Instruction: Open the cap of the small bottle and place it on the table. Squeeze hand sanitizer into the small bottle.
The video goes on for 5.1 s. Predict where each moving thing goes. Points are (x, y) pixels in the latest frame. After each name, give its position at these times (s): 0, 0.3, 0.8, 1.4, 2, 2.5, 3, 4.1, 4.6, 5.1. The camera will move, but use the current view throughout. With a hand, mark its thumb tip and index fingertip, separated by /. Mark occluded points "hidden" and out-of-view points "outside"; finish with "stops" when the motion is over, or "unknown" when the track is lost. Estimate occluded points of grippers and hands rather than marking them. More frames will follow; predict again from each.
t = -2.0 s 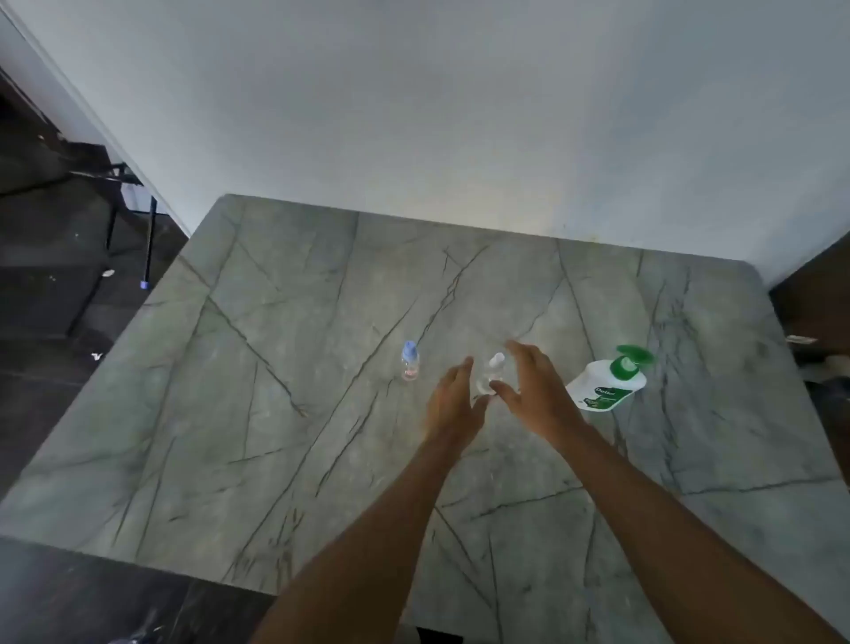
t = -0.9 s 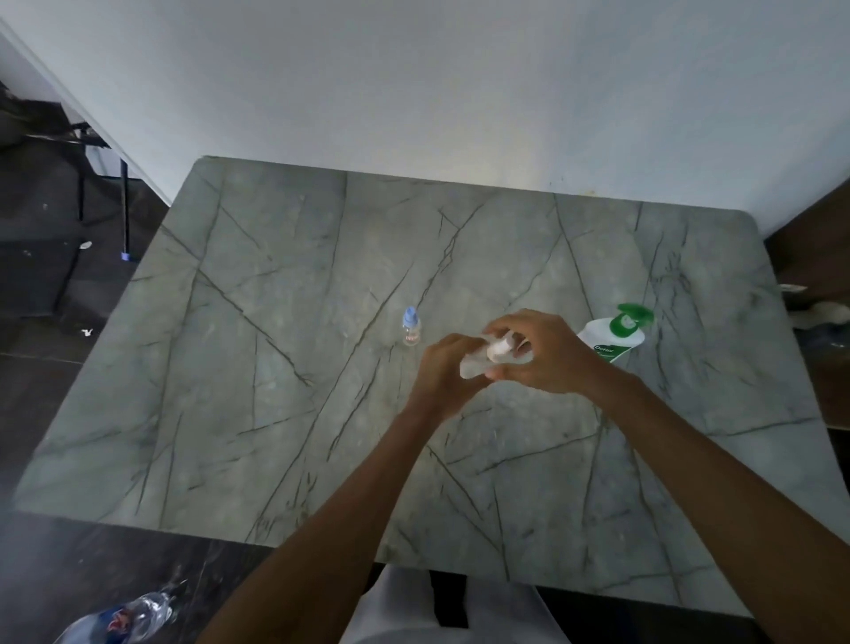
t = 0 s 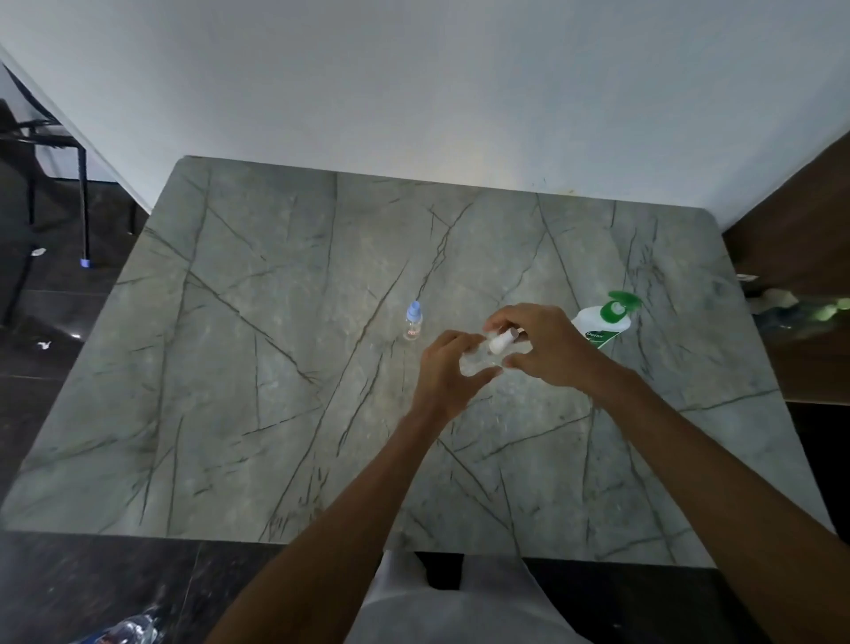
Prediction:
small clear plastic bottle: (477, 360) (474, 362) (479, 365) (424, 385) (417, 393) (436, 406) (471, 396) (510, 412) (510, 397) (512, 396)
white spray cap with tube: (503, 341) (503, 345) (513, 346) (534, 322) (474, 340) (438, 344) stops
white and green sanitizer pump bottle: (600, 325) (600, 325) (600, 325) (600, 325) (600, 325) (600, 325) (592, 336) (575, 448) (565, 432) (564, 431)
left hand: (500, 371)/(481, 343) (498, 374)/(480, 344) (501, 379)/(484, 349) (445, 393)/(427, 365) (437, 399)/(421, 371) (460, 413)/(442, 385) (488, 405)/(469, 381) (532, 417)/(523, 400) (532, 401)/(524, 381) (536, 405)/(526, 370)
right hand: (497, 367)/(490, 331) (492, 360)/(493, 345) (501, 359)/(502, 343) (526, 329)/(526, 315) (474, 343)/(469, 335) (568, 341)/(590, 324) (584, 343)/(624, 293) (554, 436)/(607, 405) (533, 415)/(568, 386) (531, 416)/(562, 385)

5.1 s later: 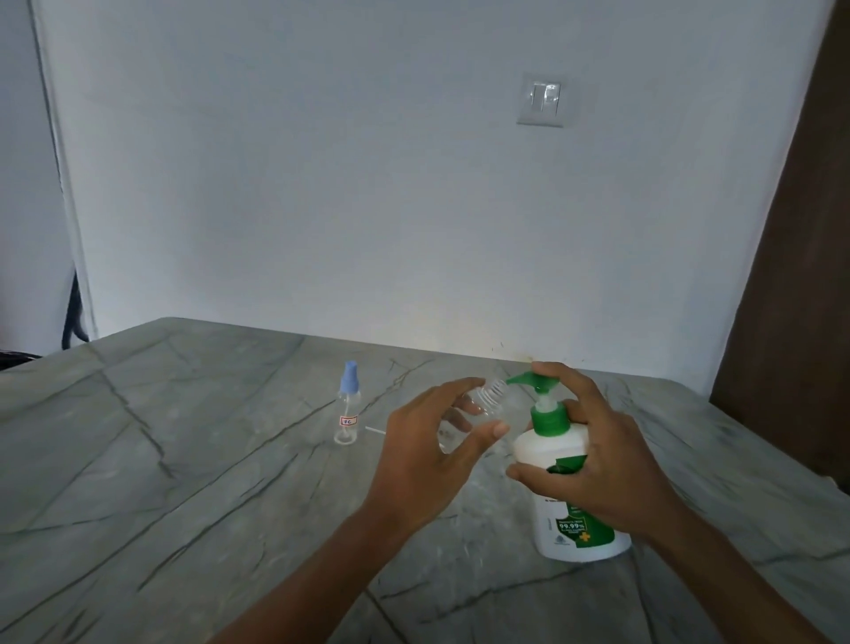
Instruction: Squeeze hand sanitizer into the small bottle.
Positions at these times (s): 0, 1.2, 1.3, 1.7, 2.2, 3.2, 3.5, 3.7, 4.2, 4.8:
small clear plastic bottle: (470, 414) (454, 416) (452, 414) (450, 421) (462, 426) (459, 426) (463, 430) (468, 435) (462, 427) (469, 436)
white and green sanitizer pump bottle: (568, 483) (526, 467) (525, 465) (527, 463) (535, 467) stops
left hand: (507, 418)/(485, 377) (498, 426)/(472, 381) (493, 427)/(466, 380) (494, 432)/(466, 395) (494, 430)/(476, 401) (495, 442)/(469, 401) (500, 447)/(475, 407) (504, 450)/(480, 413) (501, 443)/(472, 403) (509, 453)/(478, 407)
right hand: (512, 479)/(534, 371) (479, 474)/(508, 370) (479, 471)/(505, 371) (486, 475)/(501, 381) (497, 480)/(510, 374) (502, 477)/(516, 375) (502, 475)/(519, 384) (502, 476)/(522, 393) (500, 476)/(522, 378) (497, 476)/(524, 388)

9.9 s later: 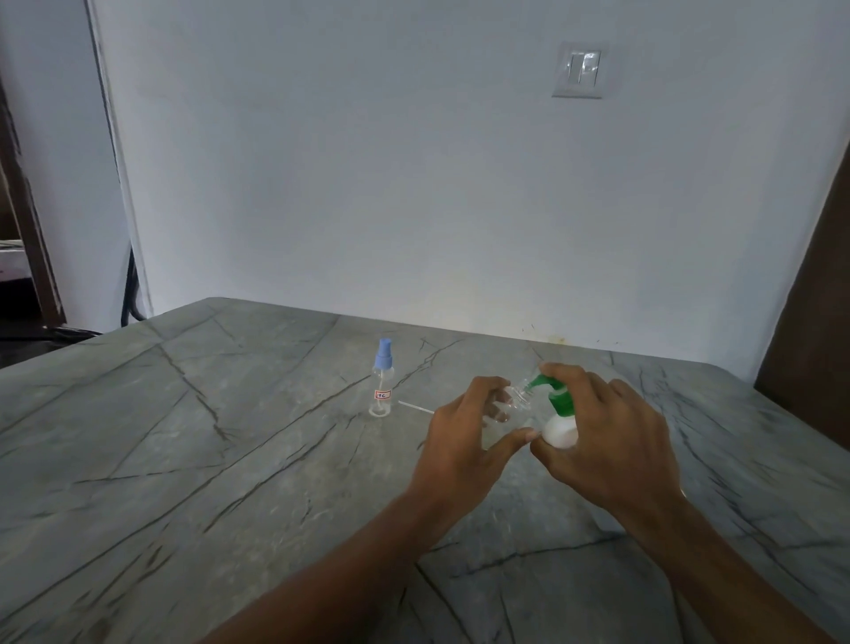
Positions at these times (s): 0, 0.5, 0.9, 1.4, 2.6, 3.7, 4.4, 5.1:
left hand: (541, 428)/(511, 384) (532, 420)/(499, 374) (533, 420)/(500, 377) (536, 426)/(502, 383) (531, 418)/(501, 377) (532, 416)/(501, 381) (536, 424)/(507, 387) (526, 414)/(496, 379)
right hand: (519, 443)/(552, 368) (529, 442)/(552, 350) (528, 443)/(550, 355) (533, 443)/(555, 360) (537, 444)/(556, 354) (533, 441)/(556, 354) (534, 445)/(558, 369) (541, 454)/(547, 356)

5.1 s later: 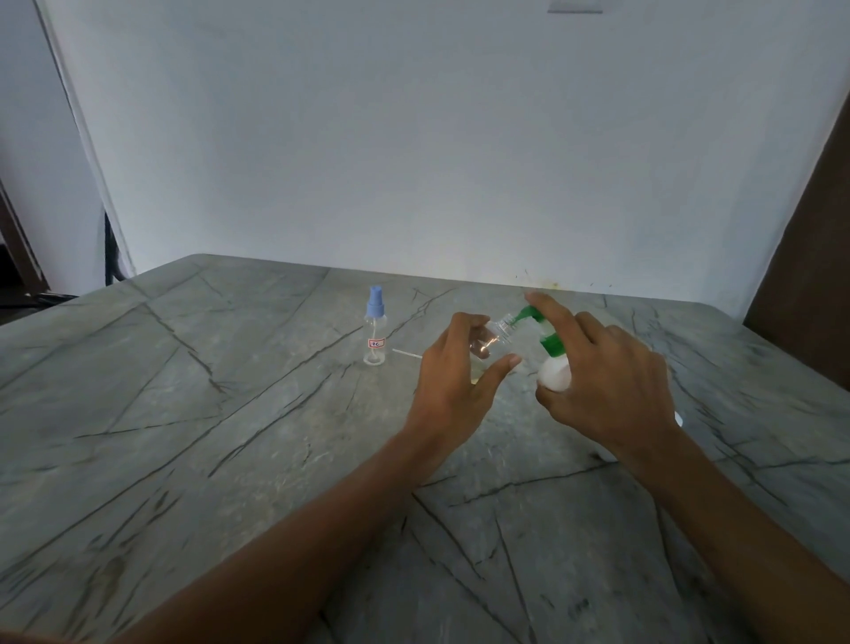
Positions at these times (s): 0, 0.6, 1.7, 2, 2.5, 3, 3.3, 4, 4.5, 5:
left hand: (519, 354)/(489, 321) (527, 366)/(499, 332) (533, 365)/(499, 330) (523, 356)/(490, 323) (532, 365)/(499, 329) (526, 357)/(493, 323) (526, 356)/(493, 320) (533, 362)/(499, 327) (528, 355)/(493, 319) (537, 367)/(503, 332)
right hand: (534, 392)/(540, 295) (532, 393)/(548, 312) (528, 392)/(548, 310) (526, 392)/(545, 296) (530, 392)/(551, 309) (532, 389)/(549, 288) (529, 388)/(546, 298) (528, 388)/(551, 303) (528, 385)/(550, 297) (527, 387)/(552, 311)

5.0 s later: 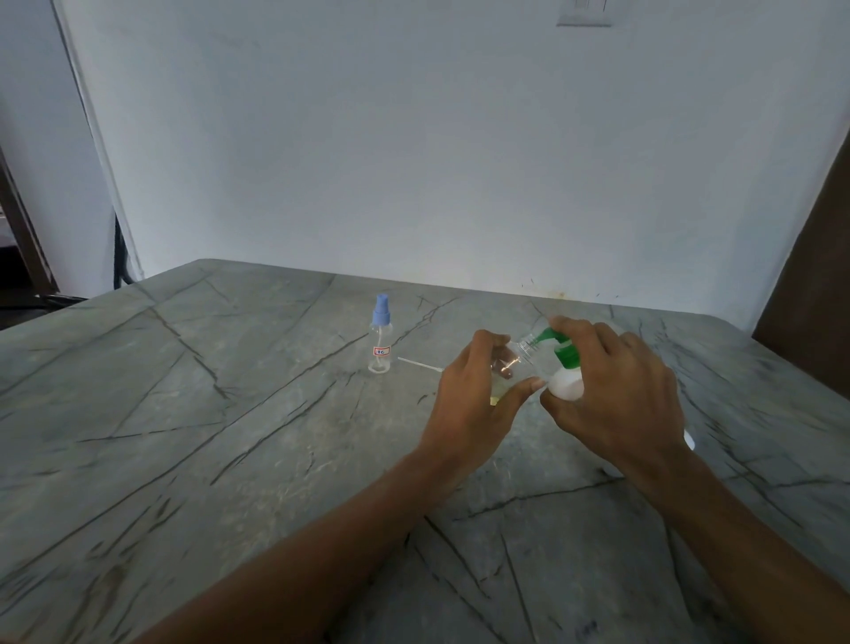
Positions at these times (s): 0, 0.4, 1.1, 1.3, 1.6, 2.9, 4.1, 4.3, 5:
left hand: (545, 378)/(511, 342) (533, 367)/(502, 331) (541, 378)/(511, 342) (534, 366)/(503, 332) stops
right hand: (534, 399)/(561, 322) (536, 395)/(559, 304) (537, 399)/(561, 324) (534, 397)/(558, 311) (536, 394)/(555, 302) (536, 398)/(559, 307) (537, 396)/(556, 307) (537, 399)/(557, 314) (534, 390)/(557, 302)

